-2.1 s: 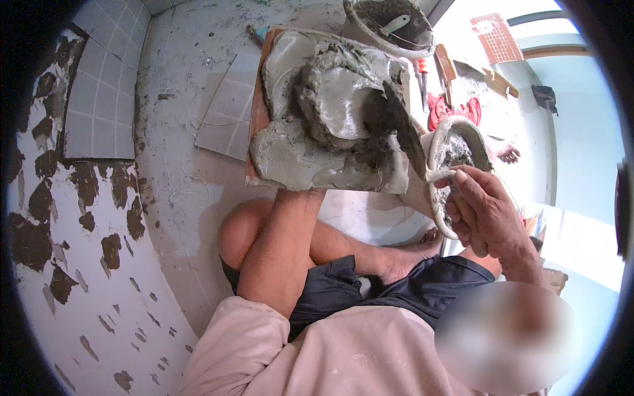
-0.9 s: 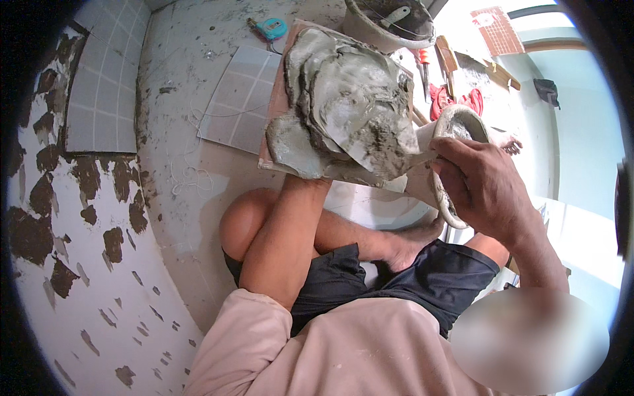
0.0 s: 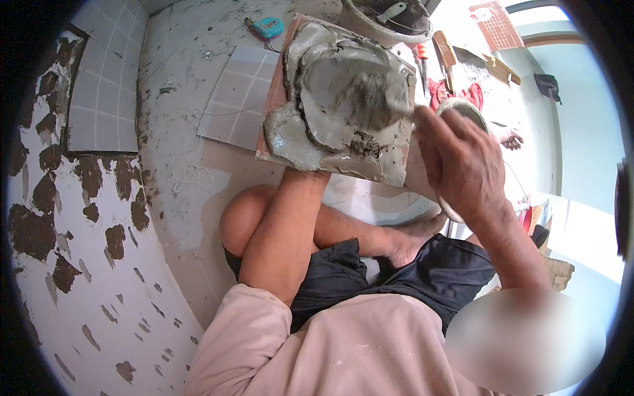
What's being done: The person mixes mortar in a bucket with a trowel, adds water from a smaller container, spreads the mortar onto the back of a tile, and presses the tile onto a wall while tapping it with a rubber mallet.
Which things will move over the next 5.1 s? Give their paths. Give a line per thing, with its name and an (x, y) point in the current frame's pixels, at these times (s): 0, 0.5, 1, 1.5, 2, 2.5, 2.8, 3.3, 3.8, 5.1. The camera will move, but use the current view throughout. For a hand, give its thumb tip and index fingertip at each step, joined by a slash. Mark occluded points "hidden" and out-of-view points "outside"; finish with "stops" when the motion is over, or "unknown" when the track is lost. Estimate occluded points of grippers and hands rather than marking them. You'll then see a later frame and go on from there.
gray grid-patterned tile with mortar backing: hidden hidden hidden hidden hidden hidden hidden (227, 56) (174, 23) hidden
pointed trowel with wooden handle: (401, 111) (422, 118) (371, 168) (393, 103) (416, 124) (497, 156) (488, 173) (482, 179) stops
right hand: (425, 143)/(424, 122) (451, 126)/(449, 122) (406, 164)/(389, 181) (423, 127)/(423, 113) (443, 128)/(441, 128) (515, 177)/(518, 170) (503, 155)/(503, 130) (368, 58)/(345, 49) outside unknown

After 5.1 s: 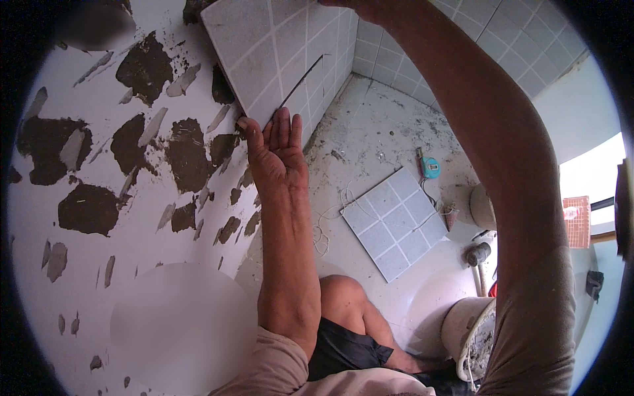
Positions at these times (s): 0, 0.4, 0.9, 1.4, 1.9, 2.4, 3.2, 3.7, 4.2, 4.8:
gray grid-patterned tile with mortar backing: (272, 45) (273, 47) (273, 49) (267, 53) (265, 41) (253, 45) (293, 33) (264, 26) (245, 30) (246, 32)
rubber mallet with wooden handle: (480, 269) (480, 269) (480, 269) (480, 269) hidden hidden (480, 269) (508, 225) (446, 91) (425, 74)
left hand: (241, 121)/(273, 119) (239, 116)/(271, 116) (244, 114)/(271, 118) (244, 115)/(275, 131) (300, 102)/(296, 83) (296, 86)/(287, 58) (291, 101)/(296, 95) (292, 82)/(297, 66) (293, 84)/(307, 58) (293, 82)/(307, 54)
right hand: outside outside outside (276, 29)/(324, 5) (271, 41)/(313, 19) (454, 123)/(451, 122) (466, 253)/(492, 251) (501, 237)/(535, 211) (470, 103)/(450, 94) (461, 95)/(443, 89)

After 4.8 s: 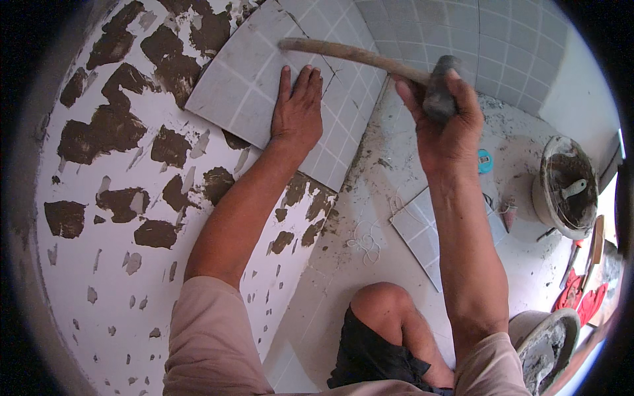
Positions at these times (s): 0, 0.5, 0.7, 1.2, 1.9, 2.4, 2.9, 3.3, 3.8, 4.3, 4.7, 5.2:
gray grid-patterned tile with mortar backing: (256, 77) (252, 86) (261, 83) (259, 88) (278, 90) (260, 78) (258, 76) (261, 84) (265, 93) (263, 87) (264, 79) (263, 79)
rubber mallet with wooden handle: (396, 67) (440, 107) (429, 145) (392, 164) (436, 164) (399, 87) (402, 103) (393, 174) (377, 185) (411, 148) (400, 81) (393, 79)
left hand: (314, 106)/(317, 78) (298, 97)/(302, 75) (288, 87)/(293, 70) (285, 87)/(287, 71) (229, 90)/(220, 67) (216, 110)/(197, 94) (214, 115)/(192, 96) (214, 117)/(191, 95) (210, 117)/(187, 95) (217, 120)/(188, 94) stops
right hand: (456, 73)/(437, 73) (494, 121)/(477, 115) (479, 147)/(463, 142) (450, 160)/(425, 157) (466, 166)/(446, 157) (456, 96)/(432, 95) (453, 115)/(433, 112) (454, 175)/(441, 165) (427, 185)/(420, 169) (462, 152)/(447, 149) (443, 92)/(430, 97) (440, 85)/(433, 88)

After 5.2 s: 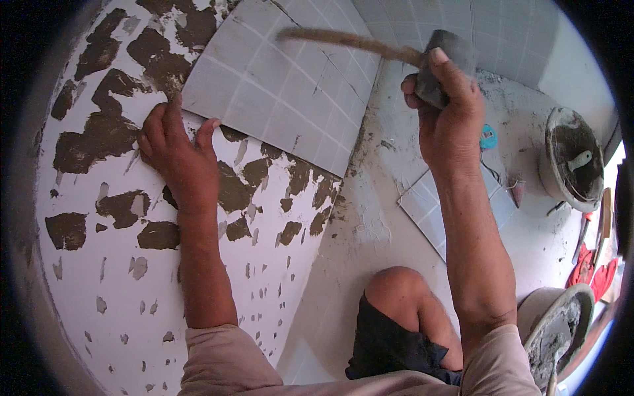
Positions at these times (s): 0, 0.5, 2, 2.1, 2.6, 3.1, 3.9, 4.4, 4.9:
gray grid-patterned tile with mortar backing: (256, 69) (255, 76) (287, 83) (287, 83) (265, 71) (265, 74) (281, 77) stops
rubber mallet with wooden handle: (388, 51) (391, 80) (454, 126) (442, 92) (404, 27) (391, 20) (422, 71) (407, 88) (424, 47)
left hand: (217, 117)/(181, 92) (226, 117)/(180, 94) (371, 170)/(376, 175) (349, 138)/(359, 138) (289, 154)/(308, 121) (288, 158)/(305, 121) (315, 152)/(312, 150) (307, 146)/(302, 145) (310, 148)/(305, 146)
right hand: (438, 56)/(430, 61) (436, 85)/(423, 92) (523, 147)/(507, 124) (522, 119)/(500, 91) (479, 16)/(458, 19) (465, 10)/(446, 9) (496, 73)/(471, 62) (478, 90)/(453, 79) (482, 45)/(465, 44)

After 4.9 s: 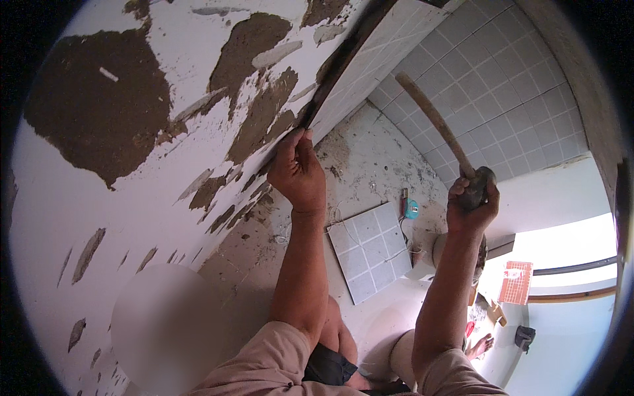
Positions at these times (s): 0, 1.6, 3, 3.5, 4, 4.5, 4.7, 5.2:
gray grid-patterned tile with mortar backing: (362, 64) (361, 61) (362, 58) (363, 62) (356, 64) (370, 53) (363, 54) (368, 63)
rubber mallet with wooden handle: (454, 147) (470, 135) (443, 131) (432, 144) (434, 149) (429, 155) (436, 161) (449, 138)
right hand: (491, 179)/(479, 168) (514, 181)/(503, 162) (488, 172)/(477, 159) (469, 178)/(460, 170) (473, 183)/(464, 173) (477, 196)/(466, 181) (478, 200)/(468, 185) (489, 177)/(480, 166)

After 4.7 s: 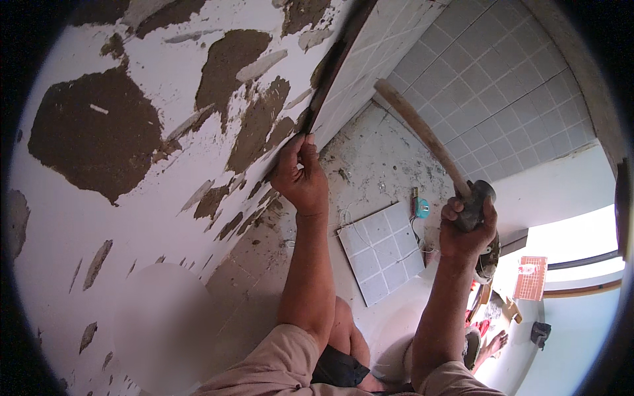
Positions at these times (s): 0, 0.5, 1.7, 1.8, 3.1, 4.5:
gray grid-patterned tile with mortar backing: (362, 54) (367, 63) (361, 69) (363, 67) (360, 58) (352, 39)
rubber mallet with wooden handle: (444, 158) (455, 134) (442, 160) (444, 159) (434, 140) (454, 194)
left hand: (304, 140)/(306, 136) (307, 142)/(306, 138) (313, 144)/(301, 142) (314, 143)/(302, 140) (303, 137)/(302, 136) (386, 16)/(422, 5)
right hand: (488, 197)/(477, 181) (498, 172)/(488, 161) (490, 198)/(476, 182) (490, 199)/(476, 183) (478, 173)/(467, 165) (466, 218)/(459, 203)

